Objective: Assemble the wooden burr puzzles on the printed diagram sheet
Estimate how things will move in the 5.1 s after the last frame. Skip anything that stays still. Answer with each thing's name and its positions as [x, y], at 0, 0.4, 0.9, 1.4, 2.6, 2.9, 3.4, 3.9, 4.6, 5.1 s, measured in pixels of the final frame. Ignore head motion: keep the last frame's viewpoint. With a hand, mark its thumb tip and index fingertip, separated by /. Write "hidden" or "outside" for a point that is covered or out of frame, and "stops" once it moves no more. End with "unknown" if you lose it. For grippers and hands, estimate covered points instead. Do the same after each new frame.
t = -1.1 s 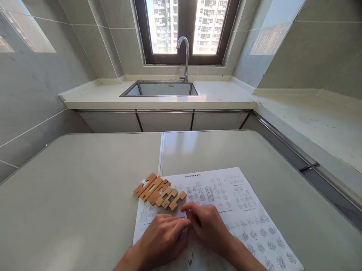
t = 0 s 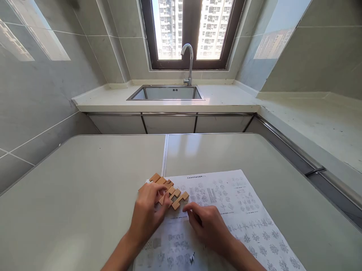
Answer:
dark wooden plank with oval slot: [160, 182] [160, 182] [160, 188] [163, 185] [160, 186] [159, 185] [174, 226] [182, 240] [187, 227] [199, 203]
dark notched wooden plank with black mark: [166, 186] [166, 186] [166, 186] [166, 186] [160, 192] [160, 191] [204, 209] [216, 205] [213, 209] [228, 191]
dark notched wooden plank with dot: [154, 178] [154, 178] [156, 182] [159, 180] [158, 185] [157, 184] [202, 228] [216, 205] [211, 200] [227, 175]
left hand: [166, 194]/[166, 193] [158, 186]/[156, 184] [161, 189]/[154, 184] [160, 188]/[156, 183] [156, 187]/[151, 179] [156, 187]/[150, 176] [195, 199]/[191, 183] [189, 190]/[184, 191] [184, 236]/[178, 246] [199, 204]/[198, 215]
right hand: [191, 211]/[184, 215] [191, 211]/[185, 216] [192, 211]/[185, 215] [192, 212]/[185, 216] [191, 212]/[185, 215] [191, 212]/[185, 216] [206, 207]/[190, 183] [206, 189]/[199, 189] [206, 190]/[192, 193] [220, 172]/[212, 173]

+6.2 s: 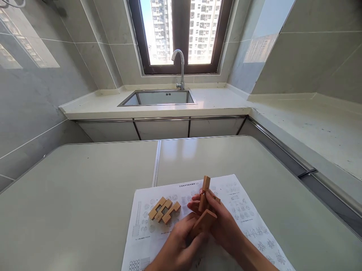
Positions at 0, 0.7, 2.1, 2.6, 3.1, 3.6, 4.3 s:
dark wooden plank with oval slot: [203, 224] [183, 208] [175, 202] [178, 204] [177, 203] [173, 198] [192, 209]
dark notched wooden plank with black mark: [213, 202] [195, 198] [189, 204] [190, 206] [187, 208] [185, 207] [177, 204]
dark notched wooden plank with dot: [204, 193] [210, 186] [213, 202] [213, 205] [210, 211] [207, 213] [203, 218]
left hand: [208, 231]/[212, 234] [189, 213]/[194, 227] [179, 211]/[183, 200] [181, 214]/[179, 191] [180, 215]/[173, 192] [171, 211]/[170, 188] [189, 229]/[192, 204]
right hand: [207, 192]/[200, 193] [212, 185]/[208, 193] [199, 202]/[200, 211] [199, 202]/[201, 212] [195, 207]/[193, 215] [194, 209]/[197, 222] [189, 219]/[193, 234]

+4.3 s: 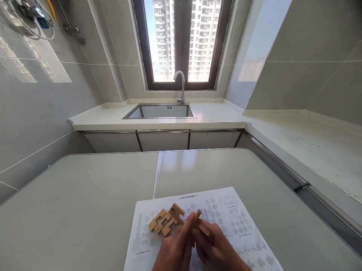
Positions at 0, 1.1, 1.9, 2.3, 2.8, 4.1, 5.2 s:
dark wooden plank with oval slot: [194, 221] [192, 221] [192, 221] [190, 219] [193, 230] [192, 236] [196, 242]
dark notched wooden plank with black mark: [180, 215] [188, 221] [189, 225] [189, 222] [194, 227] [193, 232] [199, 242]
dark notched wooden plank with dot: [204, 230] [205, 241] [218, 229] [209, 214] [203, 221] [196, 232] [195, 244]
left hand: [191, 241]/[193, 215] [185, 234]/[190, 222] [184, 232]/[191, 223] [190, 236]/[190, 220] [198, 249]/[196, 228] [185, 241]/[184, 219] [198, 247]/[192, 216]
right hand: [191, 230]/[195, 246] [189, 235]/[204, 250] [219, 204]/[215, 223] [214, 203]/[210, 211] [207, 211]/[206, 218] [198, 219]/[199, 230] [195, 225]/[193, 235]

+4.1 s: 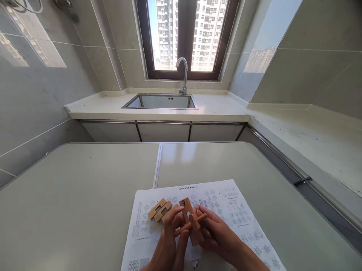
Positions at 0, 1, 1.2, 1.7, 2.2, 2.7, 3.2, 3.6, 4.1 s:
dark wooden plank with oval slot: [191, 225] [195, 231] [195, 231] [207, 198] [224, 182] [228, 182] stops
dark notched wooden plank with black mark: [192, 221] [198, 231] [199, 231] [207, 198] [223, 182] [228, 182] stops
dark notched wooden plank with dot: [195, 221] [194, 233] [195, 235] [210, 203] [224, 183] [227, 182] stops
left hand: [184, 230]/[183, 209] [196, 236]/[191, 207] [196, 236]/[190, 207] [200, 240]/[190, 202] [200, 240]/[200, 214] [199, 241]/[204, 223] [199, 245]/[202, 254] [200, 246]/[203, 255] [201, 246]/[205, 254]
right hand: [198, 209]/[197, 219] [194, 215]/[191, 224] [195, 215]/[190, 224] [210, 196]/[211, 204] [224, 185]/[221, 180] [218, 190]/[223, 198] [192, 215]/[199, 222] stops

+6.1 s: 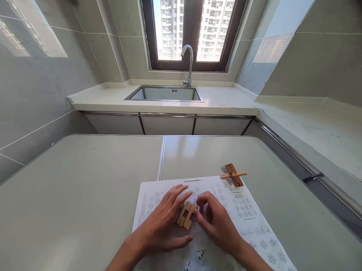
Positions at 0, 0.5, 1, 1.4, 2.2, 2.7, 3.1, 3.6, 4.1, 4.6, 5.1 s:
light notched wooden block: [170, 206] [173, 210] [179, 205] [175, 198] [171, 188] [182, 200] [187, 207] [187, 208] [190, 210] [188, 217] [189, 218]
light notched wooden block: [183, 214] [184, 215] [185, 213] [185, 213] [193, 202] [193, 204] [191, 208] [187, 209] [188, 207] [190, 210] [188, 211]
light notched wooden block: [190, 217] [191, 217] [194, 206] [196, 203] [197, 198] stops
left hand: [186, 237]/[193, 193] [177, 230]/[177, 198] [185, 226]/[181, 194] [181, 214]/[177, 184] [179, 197]/[172, 178] [189, 214]/[184, 188] [194, 226]/[190, 196] [195, 227]/[190, 199] [195, 222]/[193, 202] [187, 204]/[191, 207] [189, 204]/[191, 209]
right hand: [196, 211]/[196, 208] [192, 229]/[189, 204] [196, 217]/[191, 194] [198, 212]/[194, 193] [197, 208]/[196, 205] [202, 204]/[197, 200] [200, 210]/[194, 204] [200, 212]/[192, 205] [201, 211]/[192, 204] [199, 213]/[193, 208] [199, 214]/[192, 207]

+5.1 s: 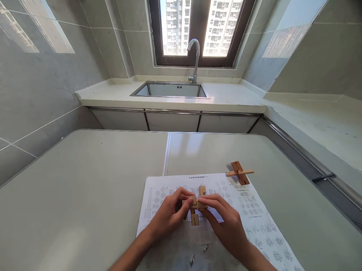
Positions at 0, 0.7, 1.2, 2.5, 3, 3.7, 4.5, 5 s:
light notched wooden block: [194, 212] [195, 204] [190, 195] [193, 198] [197, 206] [196, 204] [200, 200] [218, 180]
light notched wooden block: [194, 205] [194, 197] [189, 192] [191, 192] [195, 199] [195, 197] [200, 198] [218, 179]
light notched wooden block: [203, 193] [203, 194] [205, 194] [200, 198] [201, 204] [199, 201] [203, 199] [218, 183]
left hand: [195, 198]/[196, 203] [202, 222]/[197, 196] [199, 209]/[191, 189] [200, 212]/[193, 187] [198, 219]/[199, 194] [202, 221]/[199, 192] [201, 215]/[197, 187] [198, 204]/[195, 189]
right hand: [204, 208]/[198, 201] [203, 203]/[202, 192] [203, 201]/[204, 189] [205, 199]/[197, 198] [206, 205]/[202, 195] [207, 197]/[197, 194] [209, 191]/[195, 195] [220, 181]/[216, 184]

